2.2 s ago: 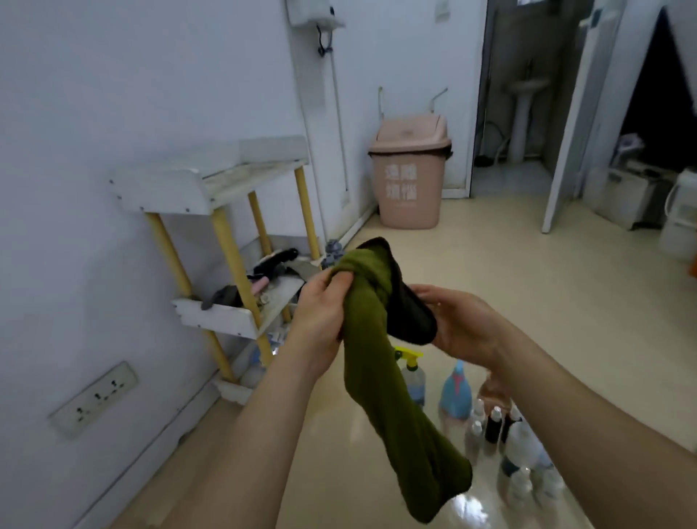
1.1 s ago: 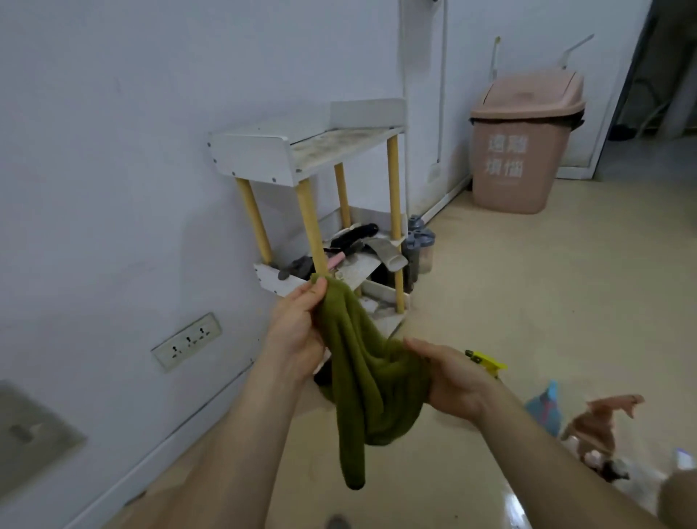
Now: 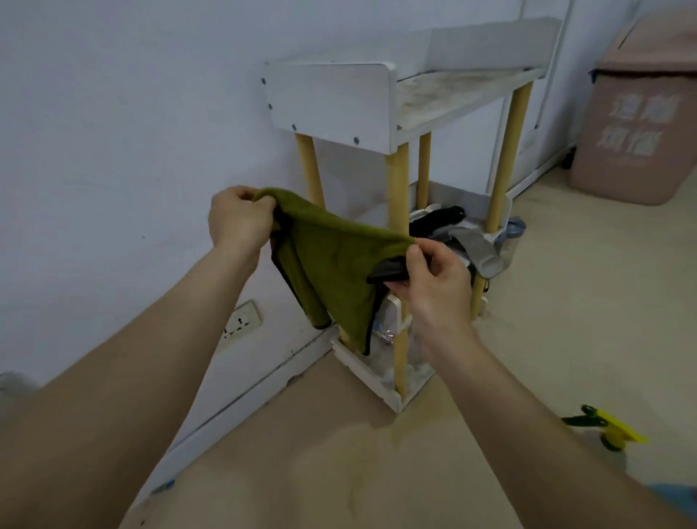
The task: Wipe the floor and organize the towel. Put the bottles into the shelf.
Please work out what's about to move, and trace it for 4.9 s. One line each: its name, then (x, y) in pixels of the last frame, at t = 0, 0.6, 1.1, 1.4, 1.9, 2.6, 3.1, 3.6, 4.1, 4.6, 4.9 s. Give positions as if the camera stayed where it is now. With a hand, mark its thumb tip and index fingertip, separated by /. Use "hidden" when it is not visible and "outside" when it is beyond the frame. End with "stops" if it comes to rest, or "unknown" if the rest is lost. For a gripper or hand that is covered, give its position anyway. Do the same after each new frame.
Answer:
green towel: (332, 262) (340, 255) (360, 277) stops
blue spray bottle with pink trigger: (675, 498) (675, 498) (675, 498) (675, 498) (675, 498) outside (680, 97) (373, 53) (336, 89) (306, 115) (306, 115)
white spray bottle with teal label: outside outside outside outside outside outside outside outside (382, 62) (358, 72) (358, 72)
left hand: (266, 202)/(269, 195) (360, 288)/(364, 271) (455, 332)/(463, 331) (655, 477)/(670, 490) outside outside outside outside outside outside (554, 129)/(564, 145)
right hand: (410, 250)/(400, 245) (371, 292)/(370, 260) (610, 347)/(575, 333) outside outside outside outside outside outside outside outside/(694, 136)

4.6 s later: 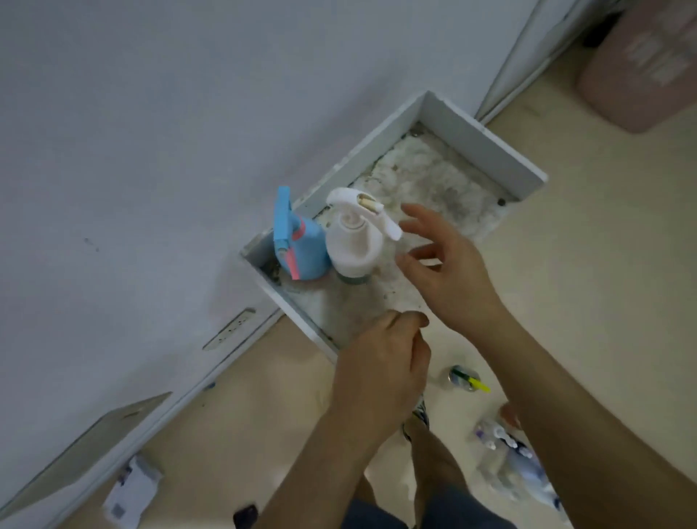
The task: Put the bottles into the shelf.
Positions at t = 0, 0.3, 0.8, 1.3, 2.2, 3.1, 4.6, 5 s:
clear spray bottle with yellow and green trigger: (463, 378) (463, 378) (463, 378) (472, 395) (516, 373) (427, 171) (397, 242) (397, 242)
small white mist bottle: (497, 438) (497, 438) (497, 438) (498, 433) (630, 343) (435, 188) hidden hidden
small clear mist bottle: (485, 446) (485, 446) (485, 446) (485, 439) (596, 353) (452, 213) hidden hidden
small black mist bottle: (507, 446) (507, 446) (507, 446) (525, 431) (599, 369) (464, 214) hidden (461, 179)
left hand: (422, 328)/(428, 316) (461, 391)/(471, 378) (477, 410)/(489, 382) (476, 398)/(476, 402) (525, 386)/(522, 383) (452, 197)/(424, 188) (476, 161)/(454, 119) (435, 169)/(419, 146)
right hand: (398, 256)/(399, 208) (539, 414)/(542, 391) (502, 467)/(522, 451) (490, 446)/(489, 429) (625, 360)/(636, 366) (459, 194)/(460, 201) (473, 150)/(454, 140) (465, 163)/(443, 125)

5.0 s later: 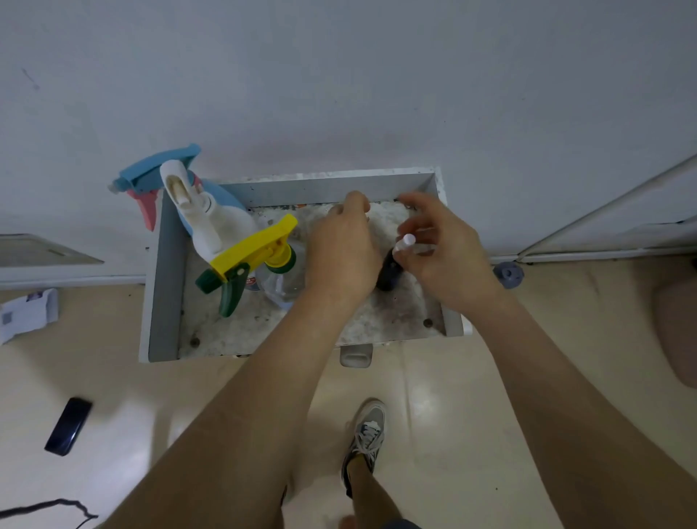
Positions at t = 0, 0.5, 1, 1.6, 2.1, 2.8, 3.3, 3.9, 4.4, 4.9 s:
lavender spray bottle with light blue nozzle: outside outside outside outside outside outside (164, 348) (201, 267) (193, 270) (193, 270)
white spray bottle with dark blue nozzle: outside outside outside outside outside outside (252, 407) (234, 292) (241, 295) (241, 295)
left hand: (361, 234)/(365, 203) (376, 310)/(398, 305) (305, 493)/(323, 502) outside outside outside (59, 377)/(67, 349) (167, 274)/(141, 209) (183, 480)/(189, 504) outside
right hand: (395, 250)/(395, 200) (399, 286)/(411, 234) outside outside outside outside (229, 433)/(245, 427) (192, 305)/(218, 270) (273, 524)/(309, 507) outside

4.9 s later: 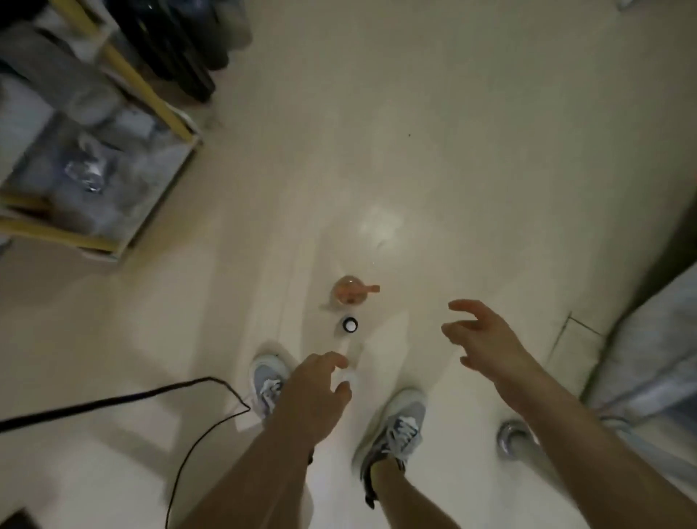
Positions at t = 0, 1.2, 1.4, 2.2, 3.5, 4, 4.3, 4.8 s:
orange spray bottle: (352, 290) (352, 290) (355, 288) (98, 118) hidden hidden hidden hidden
small dark bottle with blue label: (350, 324) (379, 294) (372, 295) (93, 26) hidden hidden hidden hidden
small white capped bottle: (344, 378) (340, 357) (323, 313) outside hidden hidden hidden hidden
left hand: (347, 381)/(347, 361) (338, 359)/(343, 339) (323, 316)/(322, 299) outside unknown
right hand: (440, 326)/(440, 306) (373, 300)/(367, 284) (350, 305)/(364, 281) (68, 135)/(25, 63) unknown

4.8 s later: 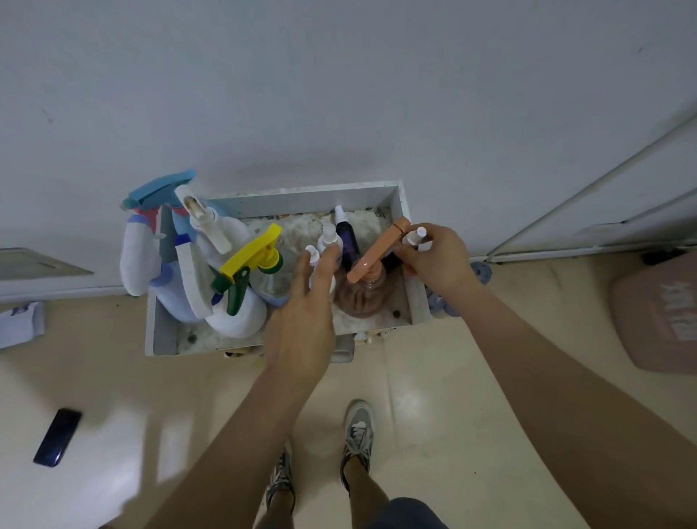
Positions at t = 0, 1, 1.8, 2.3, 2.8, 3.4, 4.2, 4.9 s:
orange spray bottle: (365, 284) (365, 284) (390, 242) (383, 261) (382, 261) (381, 251) (393, 185) (380, 206)
small dark bottle with blue label: (405, 247) (389, 218) (389, 218) (389, 218) (393, 216) (303, 212) (309, 199) (309, 199)
small white capped bottle: (333, 292) (323, 313) hidden hidden hidden (301, 306) stops
left hand: (315, 307)/(335, 244) (334, 310)/(334, 302) (390, 249)/(376, 239) (387, 257)/(375, 244) (378, 244)/(359, 241) (387, 253)/(373, 260) (392, 160)/(394, 189) (348, 213)/(345, 219)
right hand: (393, 245)/(399, 242) (324, 326)/(316, 315) unknown

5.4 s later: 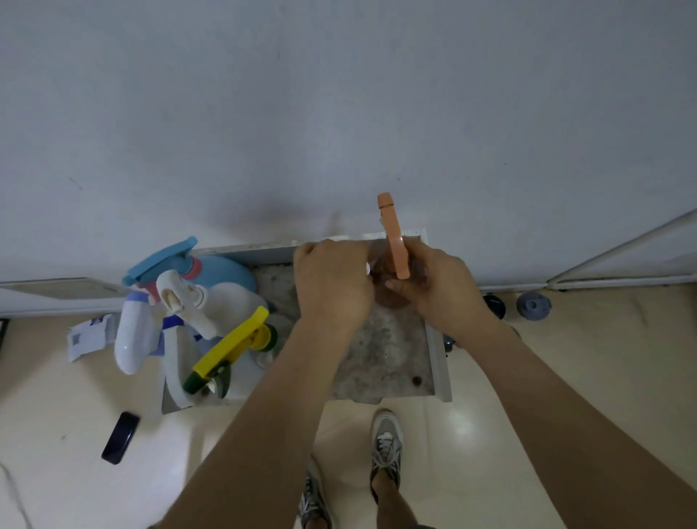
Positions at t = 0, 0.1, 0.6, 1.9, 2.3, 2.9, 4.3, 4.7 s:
white spray bottle with teal label: (223, 307) (223, 307) (223, 307) (223, 307) (223, 307) (223, 307) (228, 282) (258, 268)
clear spray bottle with yellow and green trigger: (265, 340) (265, 340) (265, 340) (284, 312) (294, 225) (329, 250) (324, 257) (330, 257)
orange spray bottle: (393, 270) (399, 271) (385, 283) (350, 298) stops
small black mist bottle: (368, 270) (374, 296) hidden (354, 342) stops
left hand: (360, 261)/(362, 272) (364, 300)/(369, 307) (353, 376)/(360, 366) (149, 326)/(198, 311) (196, 209)/(210, 125) (299, 275)/(301, 270) (193, 250)/(233, 239) (232, 220)/(237, 166)
right hand: (386, 281)/(387, 249) (389, 283)/(390, 253) (377, 284)/(383, 272) (206, 361)/(187, 332) (252, 201)/(273, 199) (326, 234)/(336, 233) (312, 225)/(317, 172) (302, 223)/(292, 162)

